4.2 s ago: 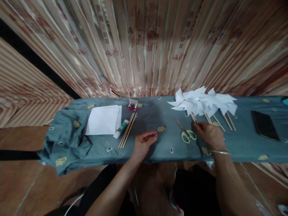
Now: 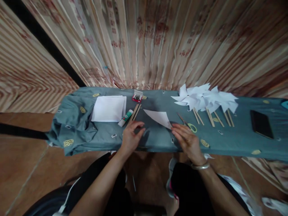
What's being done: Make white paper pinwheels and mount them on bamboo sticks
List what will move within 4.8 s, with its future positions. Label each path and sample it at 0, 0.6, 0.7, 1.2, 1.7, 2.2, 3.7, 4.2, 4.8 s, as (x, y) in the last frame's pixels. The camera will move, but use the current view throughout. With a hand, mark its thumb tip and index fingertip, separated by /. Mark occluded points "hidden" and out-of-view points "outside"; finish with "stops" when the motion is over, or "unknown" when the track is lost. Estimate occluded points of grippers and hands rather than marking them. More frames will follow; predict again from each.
white square paper sheet: (159, 118) (162, 126) stops
left hand: (144, 128)/(145, 124) (153, 133)/(155, 130) (153, 134)/(155, 128) (151, 132)/(153, 124) (158, 148)/(160, 134) (158, 148)/(160, 133) (144, 146)/(145, 133) (144, 147)/(145, 133) (142, 145)/(142, 134)
right hand: (174, 132)/(169, 129) (171, 138)/(169, 129) (172, 136)/(170, 127) (169, 129)/(169, 123) (168, 129)/(169, 123) (169, 128)/(167, 124) (181, 138)/(181, 126) (181, 136)/(179, 128) (173, 137)/(174, 130)

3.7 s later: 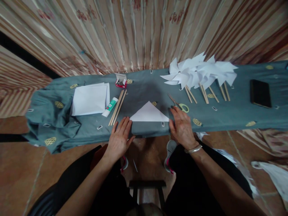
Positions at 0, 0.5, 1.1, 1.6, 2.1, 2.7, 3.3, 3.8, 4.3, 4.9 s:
left hand: (133, 134)/(132, 121) (133, 135)/(132, 121) (130, 134)/(128, 123) (139, 126)/(135, 110) (150, 125)/(158, 118) (147, 128)/(150, 129) (139, 131)/(143, 128) (140, 126)/(144, 114) (152, 138)/(153, 122) (153, 137)/(153, 122)
right hand: (170, 120)/(170, 109) (169, 119)/(167, 111) (162, 121)/(163, 114) (163, 119)/(162, 119) (160, 122)/(158, 123) (168, 121)/(158, 112) (164, 126)/(161, 126) (161, 118)/(160, 113) stops

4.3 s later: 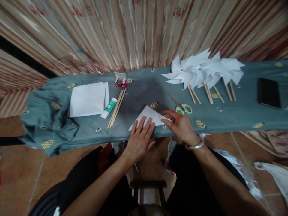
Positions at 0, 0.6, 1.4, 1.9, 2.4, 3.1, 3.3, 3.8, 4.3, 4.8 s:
white square paper sheet: (149, 118) (149, 118) (149, 118) (147, 118) (149, 120) (148, 119) (149, 120) (157, 103) (148, 103) (146, 100)
left hand: (153, 140)/(155, 124) (154, 140)/(154, 123) (154, 140)/(154, 123) (152, 140)/(153, 124) (131, 143)/(132, 127) (131, 143)/(131, 127) (131, 143)/(131, 127) (130, 135)/(124, 118) (124, 105)/(134, 108) (131, 106)/(131, 105)
right hand: (162, 119)/(162, 112) (162, 119)/(162, 112) (160, 119)/(161, 112) (157, 124)/(157, 114) (173, 122)/(171, 112) (169, 120)/(166, 112) (163, 121)/(162, 117) (173, 114)/(170, 114) (168, 116)/(164, 115) (182, 110)/(185, 104)

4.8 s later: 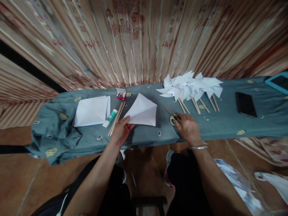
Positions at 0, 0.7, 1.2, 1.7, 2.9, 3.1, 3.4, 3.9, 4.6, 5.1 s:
white square paper sheet: (143, 111) (133, 103) (132, 104) (123, 101) (132, 104) stops
green-handled scissors: (174, 117) (163, 114) (147, 123) (154, 122) (151, 129) stops
left hand: (130, 116)/(130, 115) (122, 108)/(121, 108) (121, 109)/(121, 108) (111, 108)/(110, 108) (120, 110)/(117, 109) stops
right hand: (174, 120)/(177, 115) (164, 118)/(165, 116) (148, 128)/(147, 124) (154, 125)/(150, 123) (150, 135)/(145, 130) stops

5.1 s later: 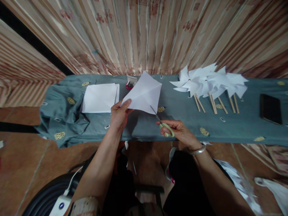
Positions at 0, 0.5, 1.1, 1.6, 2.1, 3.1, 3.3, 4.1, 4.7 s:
white square paper sheet: (145, 94) (151, 97) (151, 98) (151, 98) (152, 98) (153, 100) (153, 100) (145, 97) (160, 119)
green-handled scissors: (162, 123) (163, 123) (163, 122) (162, 122) (163, 122) (162, 121) (162, 121) (184, 120) (181, 113)
left hand: (133, 100)/(130, 99) (137, 102)/(135, 101) (138, 103)/(136, 101) (137, 103)/(136, 102) (139, 103)/(137, 103) (140, 104)/(138, 103) (140, 104)/(138, 103) (135, 102)/(131, 101) (149, 114)/(147, 113)
right hand: (161, 129)/(156, 124) (163, 128)/(157, 123) (162, 128)/(157, 124) (162, 127)/(157, 124) (163, 126)/(157, 125) (160, 125)/(159, 127) (160, 125)/(159, 128) (185, 124)/(175, 123) (175, 119)/(175, 111)

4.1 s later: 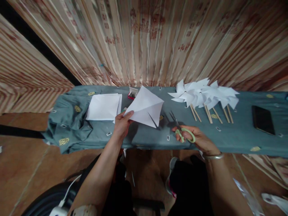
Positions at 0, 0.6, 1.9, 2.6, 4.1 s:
white square paper sheet: (145, 107) (159, 127) (138, 104) (141, 105) (142, 106)
green-handled scissors: (180, 129) (178, 122) (161, 129) (157, 136) (157, 135)
left hand: (136, 111)/(133, 110) (149, 122)/(147, 122) (144, 111)/(138, 109) (144, 112)/(138, 108) (146, 113)/(140, 109)
right hand: (181, 132)/(173, 131) (172, 128)/(173, 120) (157, 134)/(155, 129) (154, 143)/(152, 141) (153, 143)/(152, 140)

